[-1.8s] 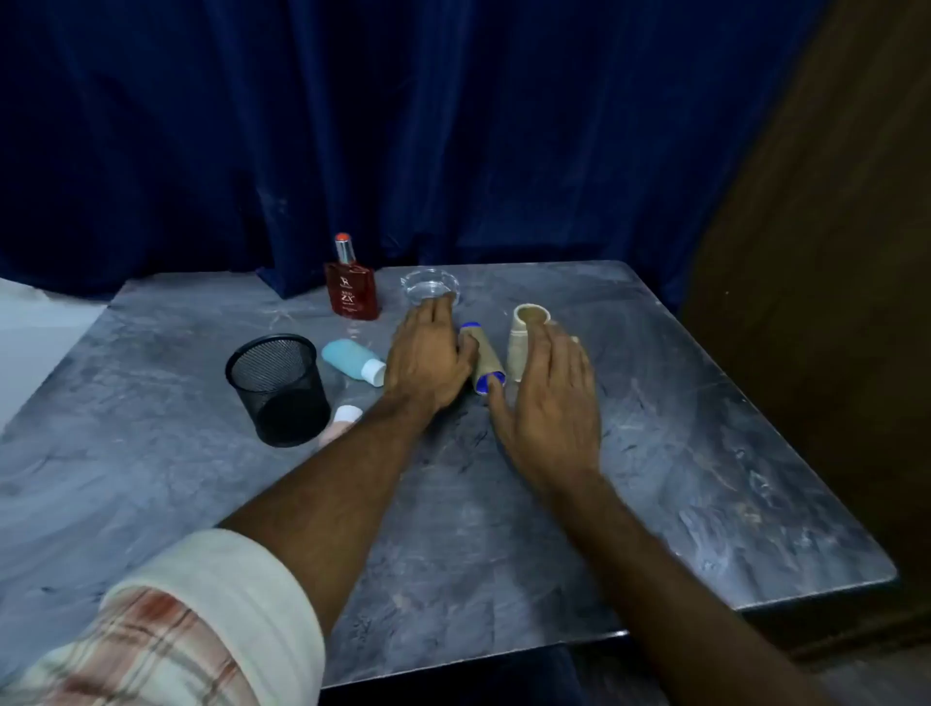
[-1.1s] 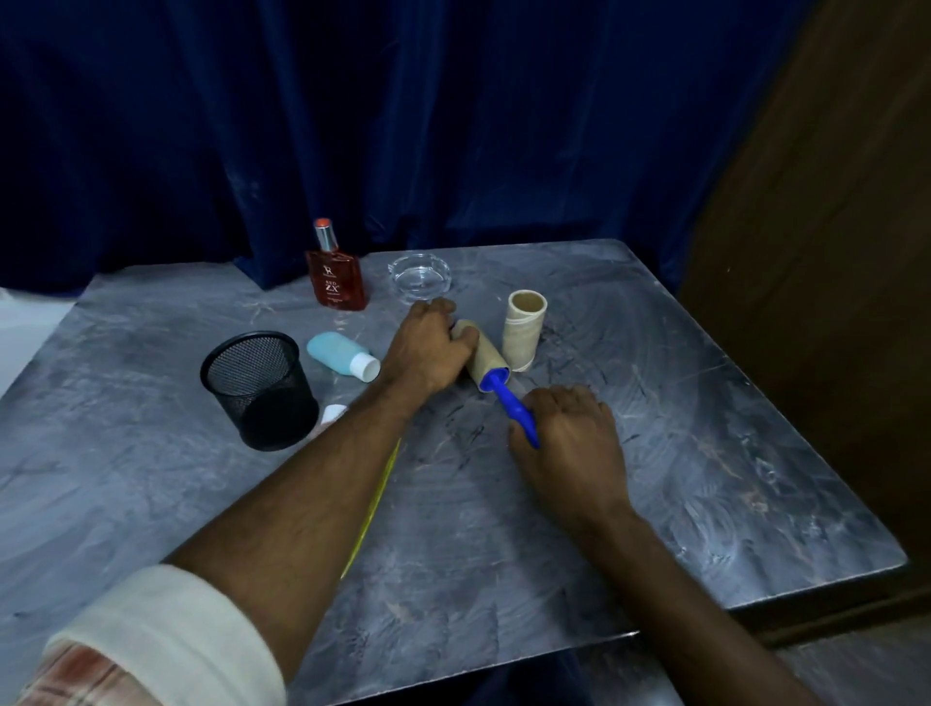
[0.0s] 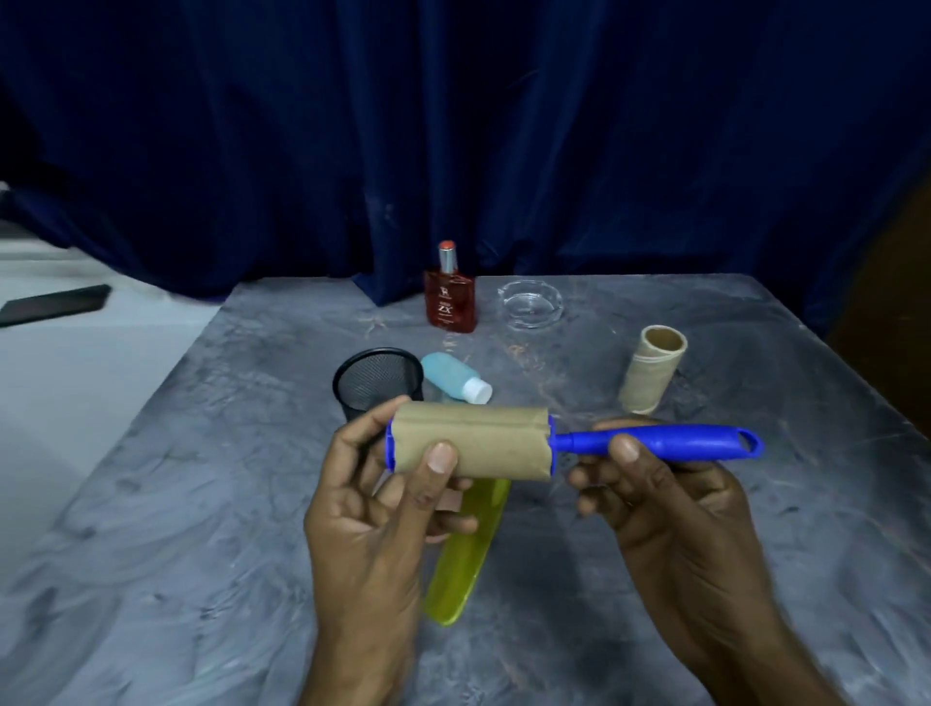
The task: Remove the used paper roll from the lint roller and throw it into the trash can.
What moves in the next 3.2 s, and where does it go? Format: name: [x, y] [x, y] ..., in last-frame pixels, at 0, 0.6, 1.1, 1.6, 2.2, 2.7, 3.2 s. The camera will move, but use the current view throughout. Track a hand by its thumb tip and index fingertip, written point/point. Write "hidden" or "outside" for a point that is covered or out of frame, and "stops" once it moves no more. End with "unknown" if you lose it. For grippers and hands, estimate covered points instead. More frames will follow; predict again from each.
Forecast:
blue lint roller: [570, 443] [535, 452] [257, 484] outside outside outside outside
brown paper roll: [471, 441] [364, 457] [44, 553] outside outside outside outside
left hand: [442, 454]/[403, 402] [322, 462]/[290, 418] outside outside unknown
right hand: [625, 454]/[590, 435] [594, 442]/[562, 447] [356, 434]/[342, 447] [153, 595]/[96, 586] outside outside outside

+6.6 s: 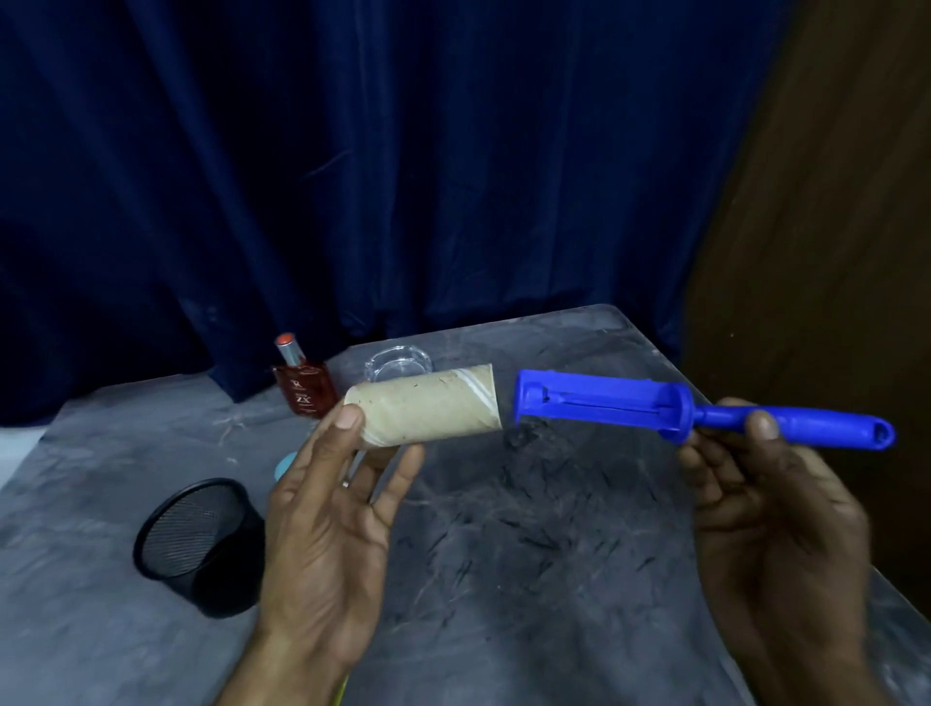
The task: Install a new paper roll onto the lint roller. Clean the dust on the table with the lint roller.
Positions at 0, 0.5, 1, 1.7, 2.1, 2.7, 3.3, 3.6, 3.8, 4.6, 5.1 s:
blue lint roller: hidden hidden [552, 437] [490, 458] [537, 465] [507, 511] [506, 513] [488, 499] [488, 499] [670, 476] [623, 474]
cream paper roll with white stripe: hidden hidden [397, 459] [379, 486] [446, 472] [421, 502] [480, 463] [466, 455] [466, 455] [650, 434] [607, 433]

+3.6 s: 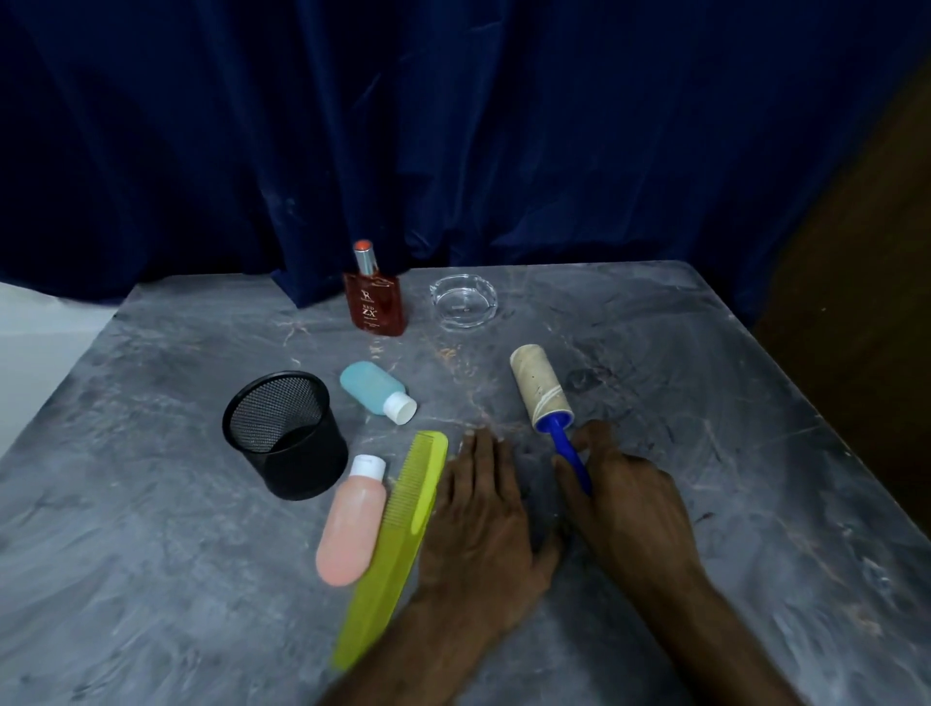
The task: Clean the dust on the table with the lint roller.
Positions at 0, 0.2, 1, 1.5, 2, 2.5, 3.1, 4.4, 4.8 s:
blue lint roller: [557, 431] [556, 431] [747, 437] [697, 428] [580, 424] [532, 432] [647, 413] [627, 405] [536, 412]
cream paper roll with white stripe: [540, 386] [539, 386] [734, 393] [687, 385] [560, 381] [510, 391] [631, 371] [613, 363] [516, 371]
right hand: [552, 456]/[571, 440] [553, 454]/[570, 425] [743, 452]/[756, 446] [693, 445]/[703, 431] [582, 444]/[592, 426] [536, 452]/[547, 435] [648, 429]/[661, 425] [624, 425]/[639, 409] [537, 437]/[549, 416]

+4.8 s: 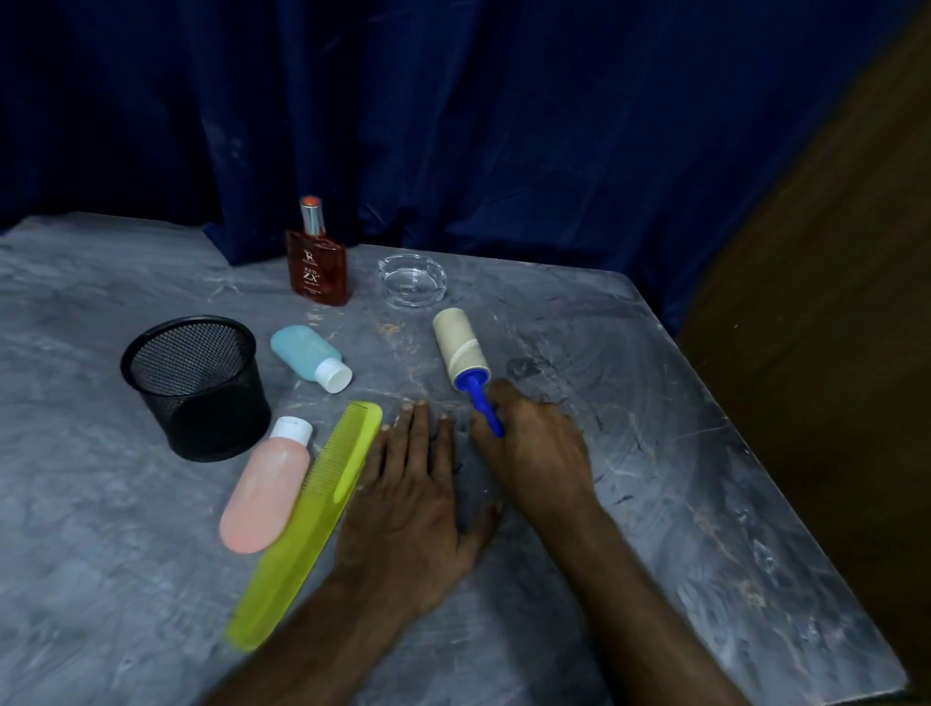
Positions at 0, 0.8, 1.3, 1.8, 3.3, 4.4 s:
blue lint roller: [476, 389] [536, 383] [655, 399] [677, 404] [445, 388] [692, 411]
cream paper roll with white stripe: [460, 346] [522, 342] [646, 362] [671, 368] [422, 346] [685, 373]
right hand: [475, 412]/[488, 395] [535, 398]/[547, 395] [649, 417]/[656, 411] [671, 425]/[679, 418] [447, 410]/[462, 403] [685, 426]/[695, 424]

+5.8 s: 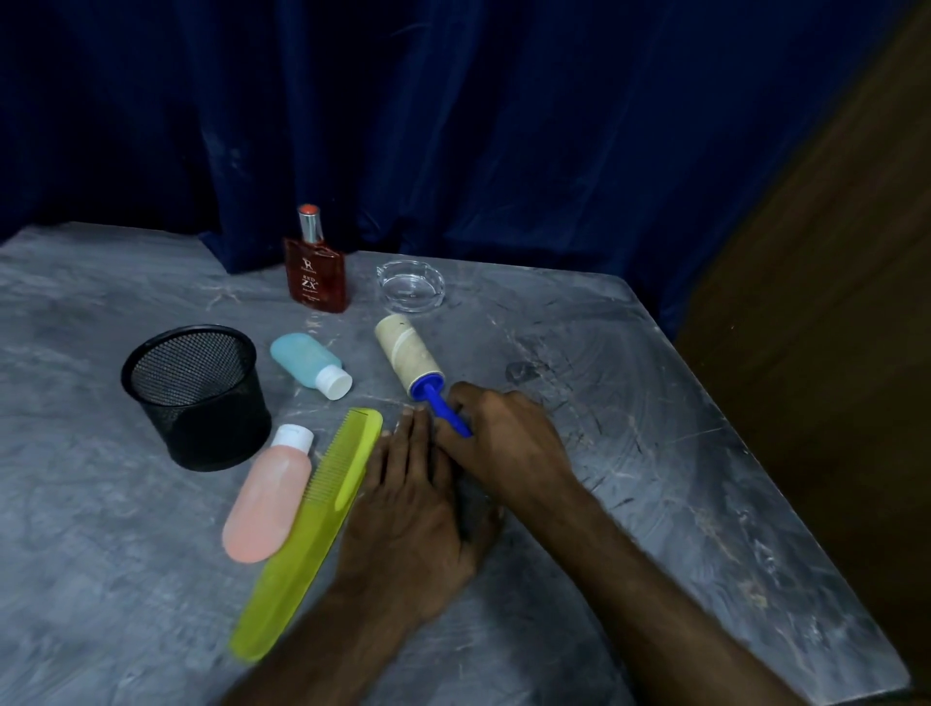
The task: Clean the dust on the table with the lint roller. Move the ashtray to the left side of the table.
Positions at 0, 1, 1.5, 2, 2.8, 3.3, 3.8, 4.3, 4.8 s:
blue lint roller: [432, 395] [691, 413] [658, 403] [532, 386] [513, 391] [508, 384] stops
cream paper roll with white stripe: [407, 354] [683, 375] [648, 364] [518, 347] [498, 345] stops
clear glass ashtray: [410, 285] [410, 285] [410, 285] [410, 285] [410, 285] [410, 285] [413, 279] [412, 285] [437, 255]
left hand: [493, 497]/[445, 408] [499, 501]/[449, 414] [499, 499]/[447, 412] [498, 499]/[449, 412] [496, 499]/[451, 407] [478, 387]/[432, 317] [429, 274]/[391, 274] [391, 283]/[396, 287] [409, 249]/[434, 247]
right hand: [432, 415]/[447, 408] [686, 429]/[701, 431] [648, 423]/[657, 419] [532, 411]/[544, 410] [509, 383]/[558, 410] [491, 303]/[519, 321] [448, 261]/[456, 260] [436, 274]/[449, 269] [466, 256]/[476, 264]

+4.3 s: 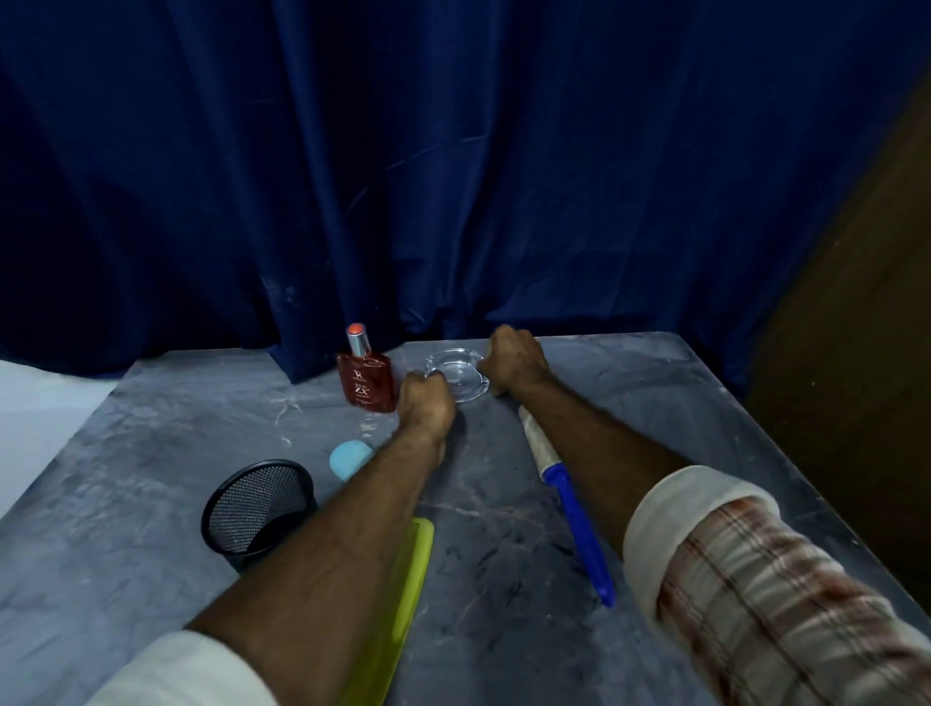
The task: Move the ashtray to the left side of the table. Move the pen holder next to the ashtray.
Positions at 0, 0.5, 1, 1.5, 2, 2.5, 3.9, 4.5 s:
clear glass ashtray: [457, 374] [477, 350] [400, 289] [185, 328] [150, 446] [133, 451] [37, 463] [37, 463]
black mesh pen holder: [259, 514] [259, 514] [259, 514] [259, 514] [259, 514] [259, 514] [127, 495] [50, 514]
left hand: [435, 382]/[441, 382] [449, 353]/[471, 350] [347, 295]/[374, 293] [119, 334]/[125, 324] [116, 466]/[107, 451] [106, 472]/[98, 451] [162, 527]/[110, 461] [100, 539]/[33, 490]
right hand: [479, 362]/[492, 354] [506, 346]/[516, 353] [447, 284]/[458, 289] [239, 321]/[262, 323] [194, 427]/[207, 402] [186, 440]/[194, 424] [172, 536]/[173, 458] [43, 553]/[78, 466]

